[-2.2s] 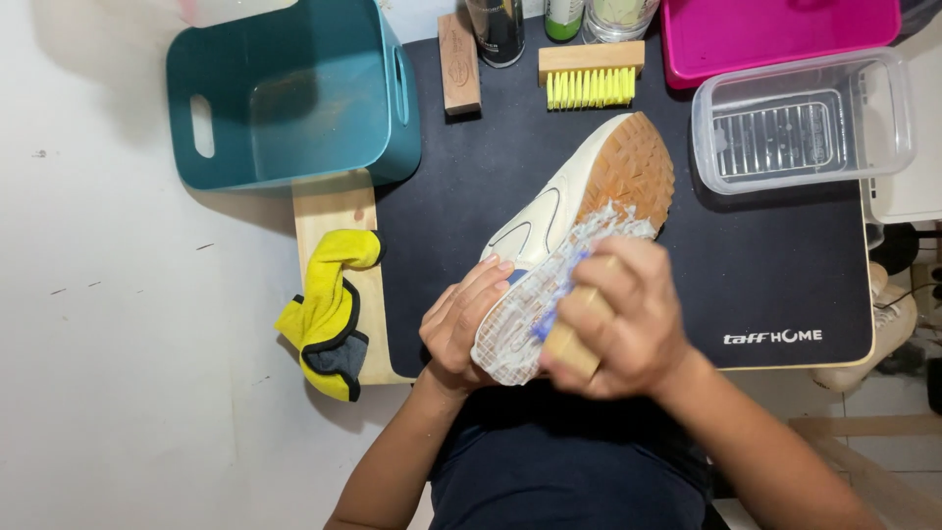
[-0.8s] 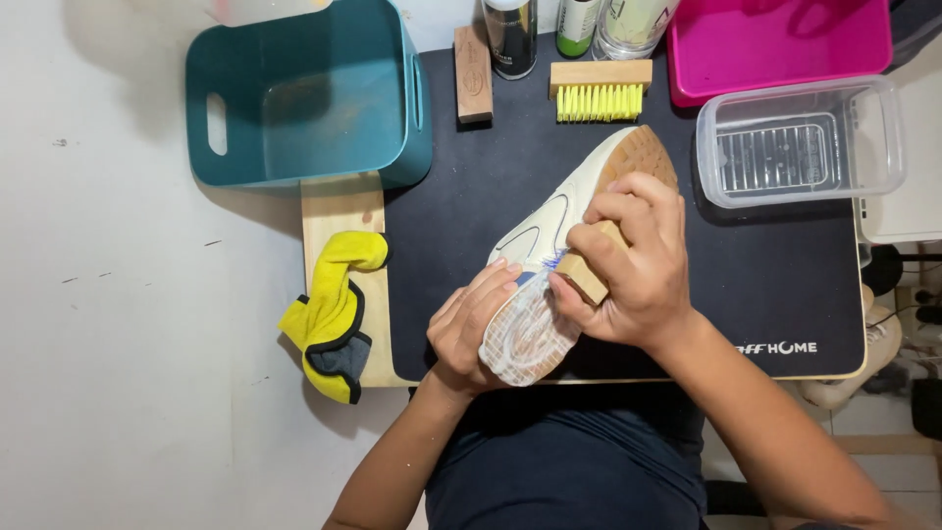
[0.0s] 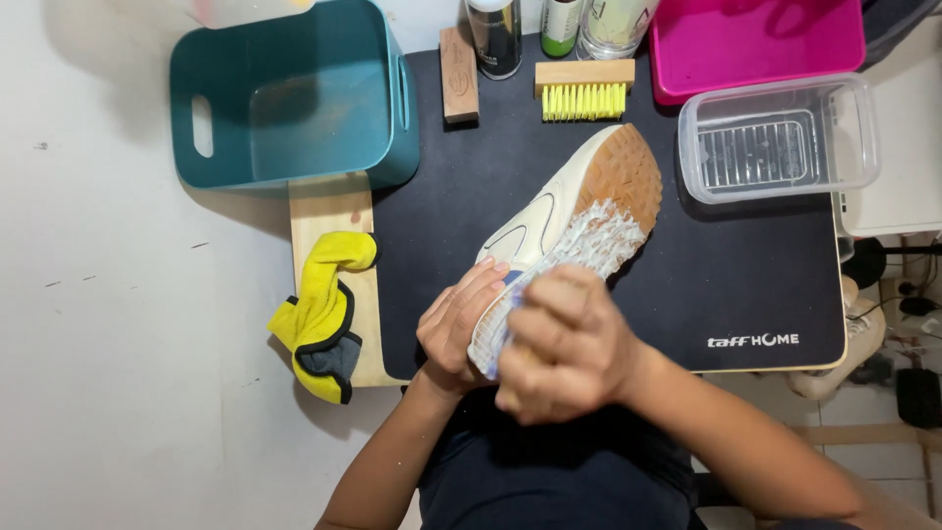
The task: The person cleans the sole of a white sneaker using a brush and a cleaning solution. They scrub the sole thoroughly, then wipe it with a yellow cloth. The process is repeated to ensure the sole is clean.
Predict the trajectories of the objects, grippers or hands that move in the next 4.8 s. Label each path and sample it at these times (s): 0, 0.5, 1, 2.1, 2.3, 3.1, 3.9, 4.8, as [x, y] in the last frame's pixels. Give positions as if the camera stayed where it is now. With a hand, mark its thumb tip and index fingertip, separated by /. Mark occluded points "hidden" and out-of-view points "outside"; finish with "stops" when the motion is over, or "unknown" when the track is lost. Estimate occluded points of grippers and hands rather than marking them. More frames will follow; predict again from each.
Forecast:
white sneaker with gum sole: [571, 236] [574, 249] [579, 254] [566, 252] [556, 248] [557, 241] [554, 247] [557, 264]
wooden brush with blue bristles: [530, 312] [615, 265] [634, 271] [510, 386] [584, 276] [544, 319] [479, 366] [734, 312]
left hand: [523, 350]/[504, 289] [527, 358]/[515, 295] [524, 354]/[509, 296] [512, 348]/[506, 295] [516, 355]/[505, 294] [489, 340]/[500, 295] [504, 353]/[498, 296] [550, 350]/[471, 283]
right hand: [505, 374]/[505, 355] [573, 300]/[591, 268] [592, 279]/[617, 261] [477, 449]/[481, 435] [544, 303]/[568, 267] [519, 331]/[538, 305] [474, 411]/[490, 378] [721, 314]/[701, 275]

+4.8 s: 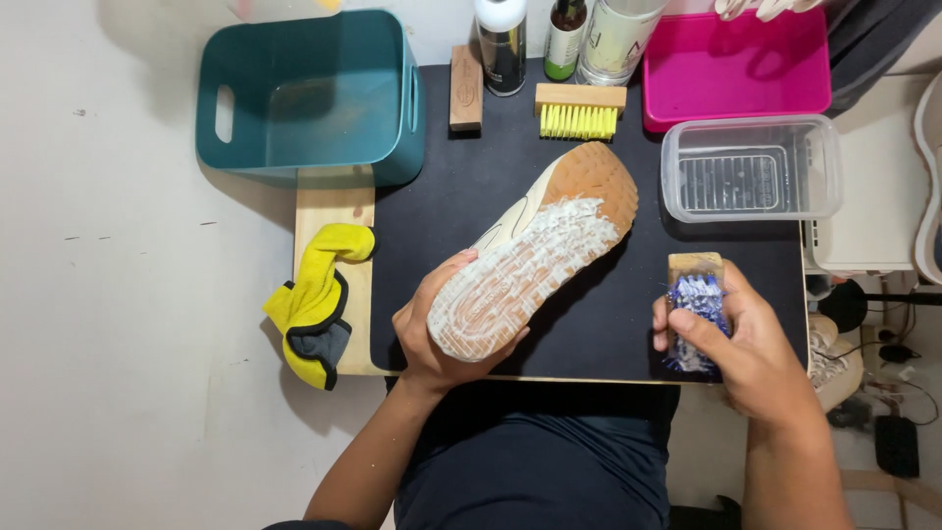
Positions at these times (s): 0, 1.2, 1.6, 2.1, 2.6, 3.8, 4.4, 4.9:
white sneaker with gum sole: [537, 253] [511, 250] [515, 240] [530, 234] [545, 247] [537, 274] [532, 252] [515, 300]
wooden brush with blue bristles: [695, 309] [493, 348] [489, 344] [509, 329] [684, 277] [712, 305] stops
yellow and grey cloth: [316, 302] [316, 302] [316, 302] [316, 302] [316, 302] [299, 306] [404, 232] [498, 214]
left hand: [526, 333]/[458, 266] [453, 327]/[451, 278] [454, 319]/[458, 273] [471, 320]/[466, 268] [509, 341]/[466, 269] [373, 308]/[340, 257] [371, 217]/[385, 185] [566, 233]/[577, 230]
right hand: [684, 312]/[670, 279] [453, 415]/[458, 377] [448, 412]/[439, 375] [477, 383]/[467, 358] [731, 294]/[726, 266] [589, 315]/[595, 293] [578, 248]/[602, 214] [572, 262]/[605, 214]

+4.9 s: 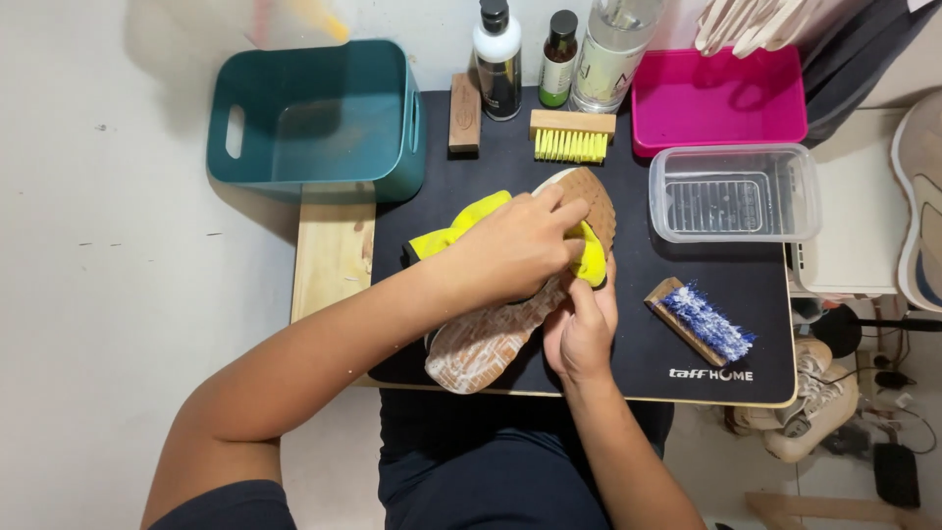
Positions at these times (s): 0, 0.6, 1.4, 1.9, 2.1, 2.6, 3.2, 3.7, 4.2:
white sneaker with gum sole: [508, 312] [542, 251] [542, 219] [529, 251] [523, 256] [516, 271] [517, 267] [511, 268] [506, 272]
yellow and grey cloth: [493, 228] [465, 271] [515, 268] [484, 311] [477, 332] [446, 381] [444, 355] [450, 380] [499, 383]
left hand: [557, 247]/[567, 245] [508, 317]/[507, 296] [503, 297]/[519, 273] [503, 329]/[517, 301] [477, 362]/[509, 318] [404, 406]/[443, 364] [420, 382]/[459, 338] [413, 406]/[447, 372] [497, 416]/[501, 392]
right hand: [563, 275]/[595, 231] [554, 280]/[602, 227] [559, 272]/[601, 229] [564, 272]/[606, 226] [563, 271]/[601, 226] [562, 270]/[597, 226] [559, 269]/[595, 224] [559, 273]/[602, 238] [517, 411]/[522, 378]

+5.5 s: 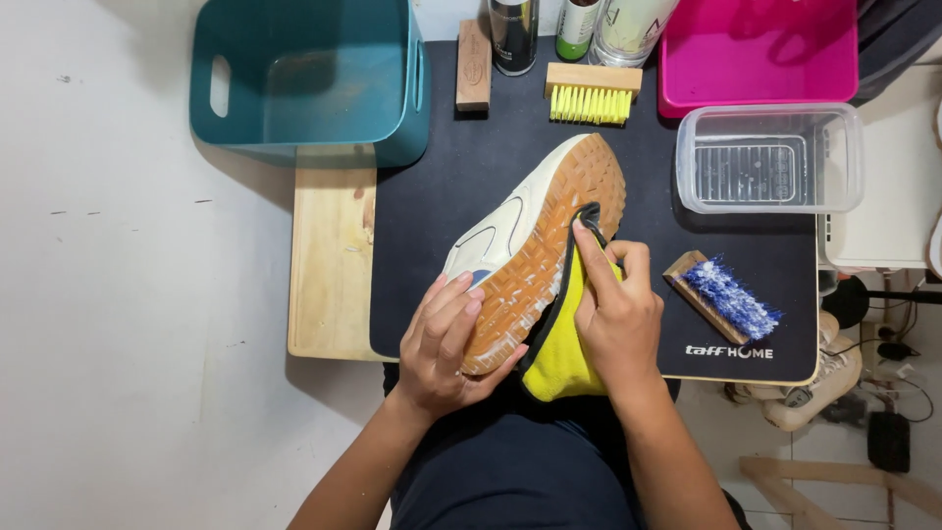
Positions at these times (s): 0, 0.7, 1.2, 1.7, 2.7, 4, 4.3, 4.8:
yellow and grey cloth: [567, 324] [563, 323] [557, 337] [553, 317] [545, 326] [523, 342] [505, 341] [484, 351]
left hand: [524, 345]/[480, 301] [525, 347]/[476, 301] [525, 347]/[481, 303] [525, 349]/[484, 307] [525, 352]/[484, 306] [494, 368]/[477, 318] [492, 369]/[469, 314] [477, 384]/[462, 312]
right hand: [604, 263]/[578, 228] [605, 257]/[596, 215] [583, 288]/[565, 256] [568, 271]/[564, 248] [545, 323]/[538, 303] [516, 367]/[516, 353] [504, 369]/[505, 360] [474, 386]/[475, 376]

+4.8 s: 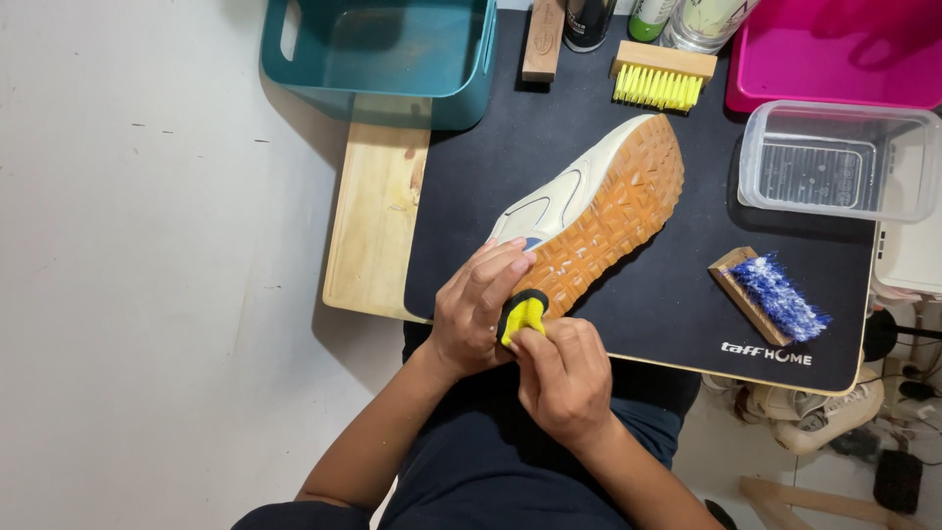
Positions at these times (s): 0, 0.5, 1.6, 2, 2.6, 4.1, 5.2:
wooden brush with blue bristles: [768, 297] [768, 297] [768, 297] [768, 297] [768, 297] [814, 157] [916, 151]
yellow and grey cloth: [523, 318] [541, 337] [407, 212] stops
left hand: [529, 335]/[523, 262] [538, 368]/[504, 348] [501, 369]/[537, 361] [518, 509]/[581, 480] [546, 296]/[523, 228] [547, 259]/[530, 221] [549, 264]/[531, 220]
right hand: [522, 340]/[523, 332] [561, 336]/[559, 330] [550, 316]/[562, 296] [549, 314]/[561, 293] [606, 325]/[620, 302] [822, 159]/[830, 115] [907, 155]/outside

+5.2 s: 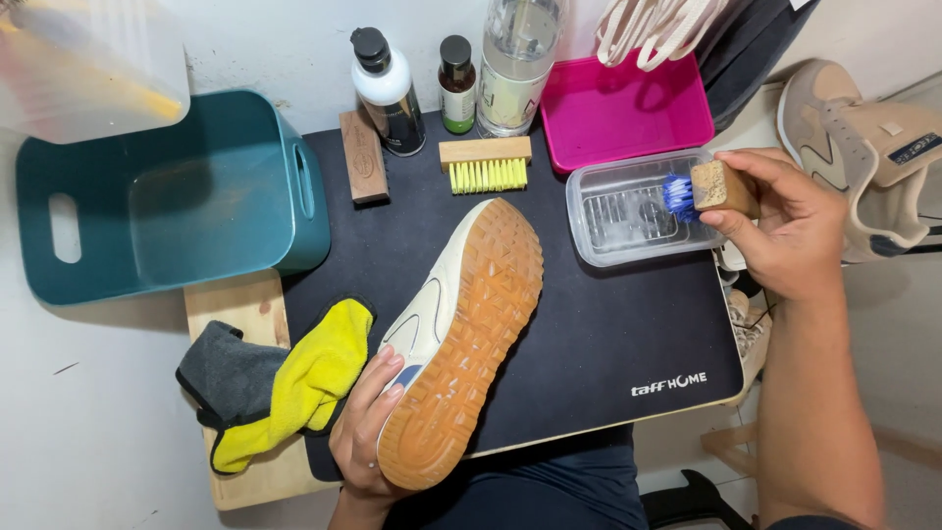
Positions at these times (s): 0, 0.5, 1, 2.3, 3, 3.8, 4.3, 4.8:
white sneaker with gum sole: [456, 339] [456, 339] [453, 343] [452, 406] [475, 443] [463, 405] [454, 405] [449, 386]
wooden brush with blue bristles: [709, 191] [714, 196] [705, 196] [689, 213] [674, 208] [668, 188] [500, 406] [435, 421]
left hand: [430, 431]/[395, 394] [422, 434]/[392, 395] [443, 457]/[389, 404] outside/[357, 458] outside/[378, 429] [387, 471]/[389, 368] stops
right hand: [701, 214]/[724, 158] [711, 212]/[764, 159] [703, 214]/[728, 162] [698, 218]/[685, 189] [684, 211]/[669, 184] [695, 185]/[674, 172] [516, 453]/[516, 387] [430, 526]/[422, 471]

